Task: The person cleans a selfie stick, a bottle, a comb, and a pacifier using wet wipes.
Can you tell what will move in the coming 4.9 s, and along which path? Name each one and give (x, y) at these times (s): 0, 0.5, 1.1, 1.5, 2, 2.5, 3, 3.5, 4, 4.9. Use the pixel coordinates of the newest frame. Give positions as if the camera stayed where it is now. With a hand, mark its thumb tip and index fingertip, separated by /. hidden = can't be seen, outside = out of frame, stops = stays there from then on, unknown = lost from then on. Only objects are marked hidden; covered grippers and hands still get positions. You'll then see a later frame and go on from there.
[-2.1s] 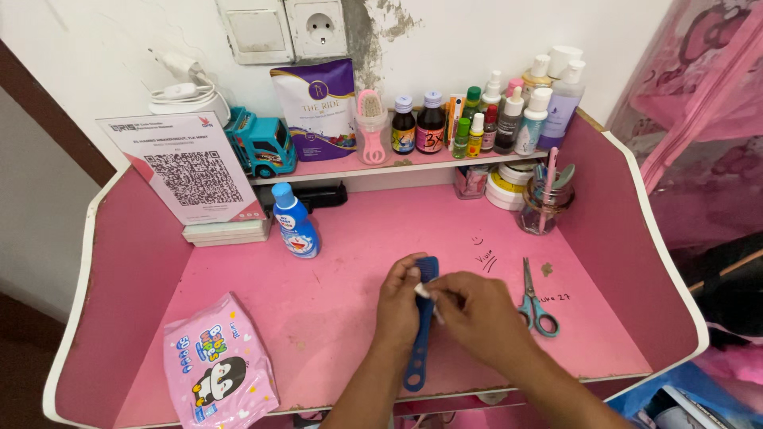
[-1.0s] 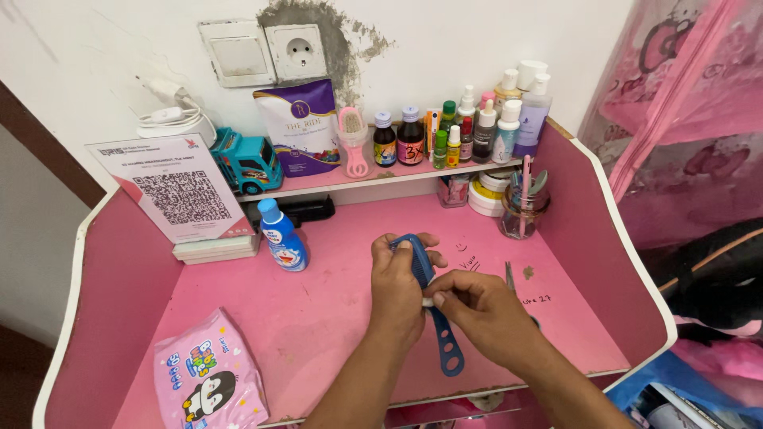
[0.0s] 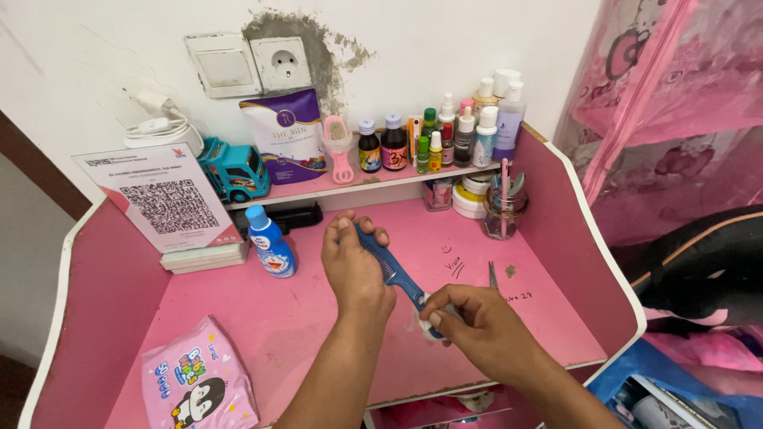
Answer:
blue plastic comb: (401, 279) (411, 286) (399, 278) (396, 272) (363, 256) (422, 306) (429, 288) (445, 282) (452, 281) (481, 266)
white wet wipe: (428, 323) (419, 322) (417, 330) (425, 323) (439, 308) (475, 258) (493, 267) (493, 260) (494, 256) (498, 243)
left hand: (341, 216)/(354, 213) (361, 217)/(376, 215) (342, 216)/(354, 214) (325, 217)/(337, 215) (288, 229)/(303, 223) (407, 286)/(405, 286) (435, 289)/(449, 278) (448, 291)/(462, 279) (452, 295)/(464, 275) (472, 291)/(484, 244)
right hand: (432, 316)/(424, 320) (418, 311)/(403, 308) (429, 324)/(414, 314) (437, 317)/(423, 308) (446, 304)/(436, 297) (474, 266)/(473, 244) (488, 251)/(497, 235) (482, 264)/(476, 240) (490, 264)/(485, 245) (502, 251)/(502, 242)

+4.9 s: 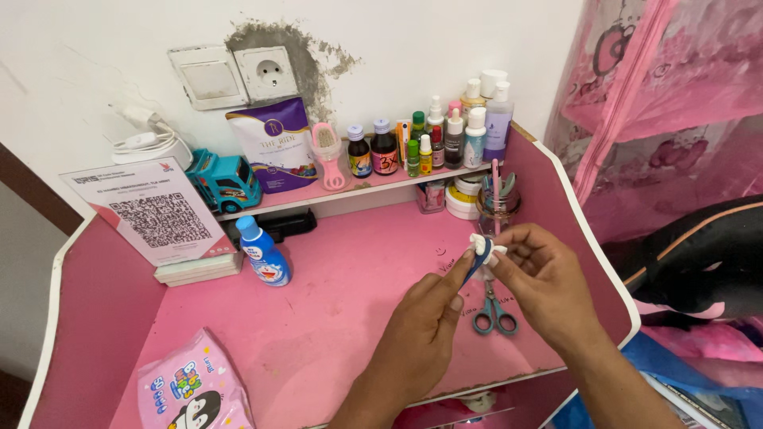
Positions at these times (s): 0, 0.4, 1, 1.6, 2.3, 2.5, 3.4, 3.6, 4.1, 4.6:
blue plastic comb: (469, 274) (468, 270) (465, 273) (447, 275) (462, 273) (439, 268) (424, 286) (406, 316) (422, 302) (429, 306)
white wet wipe: (486, 249) (479, 250) (486, 246) (472, 250) (482, 258) (464, 241) (453, 275) (471, 253) (449, 268) (443, 262)
left hand: (460, 300)/(470, 251) (453, 306)/(467, 254) (457, 302)/(466, 251) (448, 295)/(451, 249) (448, 301)/(461, 253) (436, 288)/(440, 242) (425, 291)/(411, 310) (404, 290)/(407, 306) (419, 291)/(426, 272) (415, 267)/(445, 278)
right hand: (490, 257)/(490, 248) (487, 252)/(490, 253) (495, 260)/(491, 256) (468, 271)/(482, 233) (491, 257)/(478, 268) (473, 266)/(488, 226) (465, 261)/(468, 259) (492, 233)/(488, 229) (444, 267)/(440, 251) (447, 266)/(444, 256)

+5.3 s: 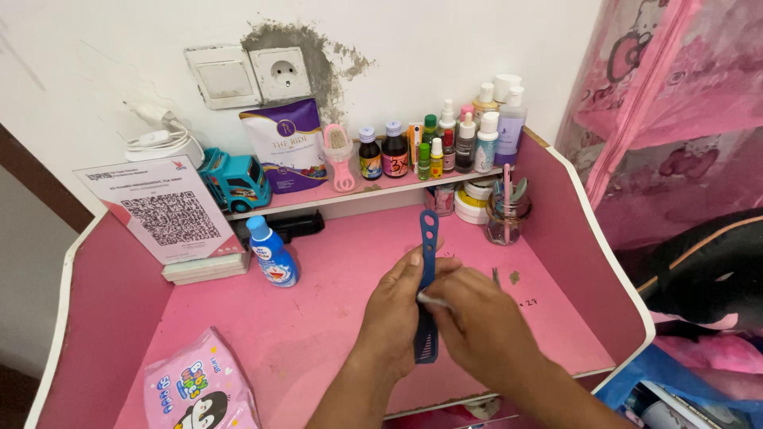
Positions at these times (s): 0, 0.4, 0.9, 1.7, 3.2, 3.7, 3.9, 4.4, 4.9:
blue plastic comb: (427, 284) (414, 277) (385, 257) (365, 215) (348, 77) (337, 109) (339, 114) (332, 105) (332, 105)
white wet wipe: (432, 300) (432, 297) (415, 303) (437, 214) hidden hidden hidden hidden hidden
pink baby hairbrush: (339, 157) (339, 157) (339, 157) (339, 157) (342, 144) (334, 144) (334, 143) (334, 141) (344, 136)
left hand: (414, 254)/(443, 246) (398, 241)/(429, 225) (366, 227)/(402, 216) (362, 233)/(366, 236) (332, 157)/(335, 123) (329, 163)/(326, 118) (333, 160)/(322, 116) (333, 156)/(324, 115) (446, 133)/(440, 99)
right hand: (435, 303)/(431, 292) (430, 298)/(424, 285) (398, 301)/(396, 291) (411, 207)/(407, 215) (358, 39)/(360, 35) (336, 93)/(339, 90) (338, 93)/(343, 82) (359, 103)/(345, 79) (505, 119)/(493, 91)

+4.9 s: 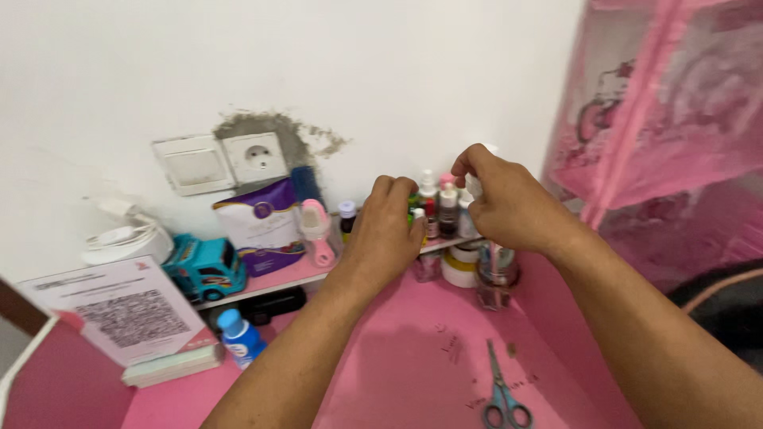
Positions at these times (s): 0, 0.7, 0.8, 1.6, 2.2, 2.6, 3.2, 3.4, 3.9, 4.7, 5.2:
white wet wipe: hidden outside outside hidden hidden hidden hidden outside outside (438, 402) (421, 406)
pink pacifier with bead chain: hidden hidden hidden outside outside outside outside outside outside (399, 391) (392, 393)
left hand: (422, 222)/(413, 190) outside outside outside outside outside outside outside outside (394, 406)/(391, 372) (390, 407)/(385, 372)
right hand: (480, 209)/(464, 180) outside outside outside outside outside outside outside outside (432, 388)/(425, 375) (414, 392)/(411, 381)

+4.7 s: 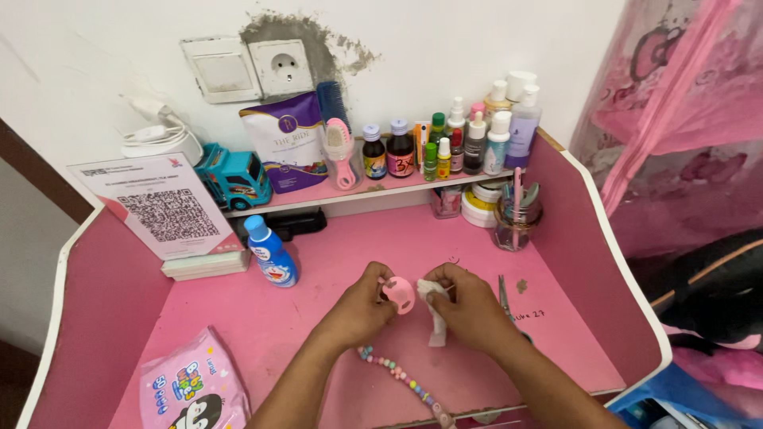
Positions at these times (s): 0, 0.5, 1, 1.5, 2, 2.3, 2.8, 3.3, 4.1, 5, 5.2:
white wet wipe: (434, 307) (418, 312) (417, 313) (416, 315) (405, 294) (402, 286) (405, 288) (414, 301) (411, 301) (406, 293) (409, 317)
pink pacifier with bead chain: (399, 296) (394, 297) (389, 296) (388, 291) (388, 292) (389, 292) (390, 292) (391, 292) (387, 283) (386, 291) (383, 292)
left hand: (394, 307)/(394, 280) (390, 308)/(389, 280) (399, 311)/(382, 284) (392, 304)/(385, 271) (394, 302)/(383, 277) (392, 303)/(384, 275) (394, 302)/(386, 275) (394, 305)/(387, 275) (394, 299)/(381, 273) (393, 304)/(377, 283) (390, 302)/(377, 283)
right hand: (430, 296)/(425, 285) (413, 299)/(412, 291) (408, 298)/(408, 297) (406, 303)/(407, 299) (397, 284)/(398, 284) (401, 281)/(399, 280) (405, 288)/(401, 286) (409, 292)/(407, 290) (405, 290)/(405, 287) (402, 291)/(403, 291) (403, 298)/(401, 295)

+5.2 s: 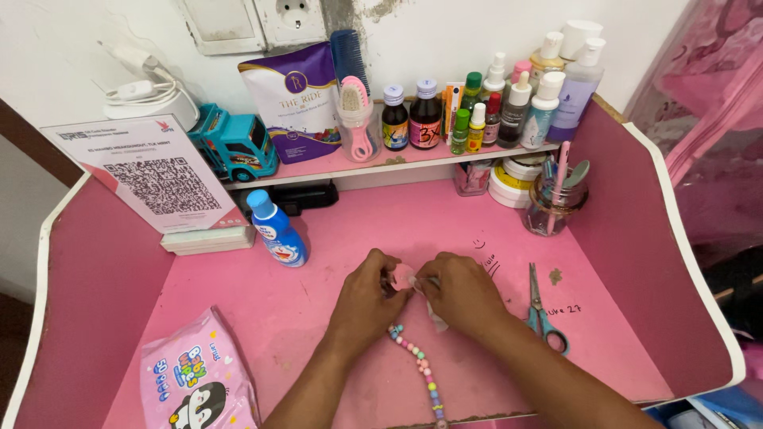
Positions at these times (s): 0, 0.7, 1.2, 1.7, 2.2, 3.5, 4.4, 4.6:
white wet wipe: (430, 305) (436, 302) (420, 284) (421, 280) (416, 284) hidden hidden hidden
left hand: (410, 289)/(395, 266) (408, 290)/(405, 280) (410, 289)/(401, 264) (410, 293)/(403, 268) (411, 291)/(404, 266) (409, 289)/(404, 255) (411, 293)/(405, 263) (417, 295)/(405, 273)
right hand: (424, 284)/(421, 280) (429, 272)/(428, 273) (430, 289)/(420, 283) (432, 282)/(423, 277) (426, 293)/(414, 284) (427, 296)/(409, 289) (432, 271)/(414, 264) (427, 272)/(406, 270)

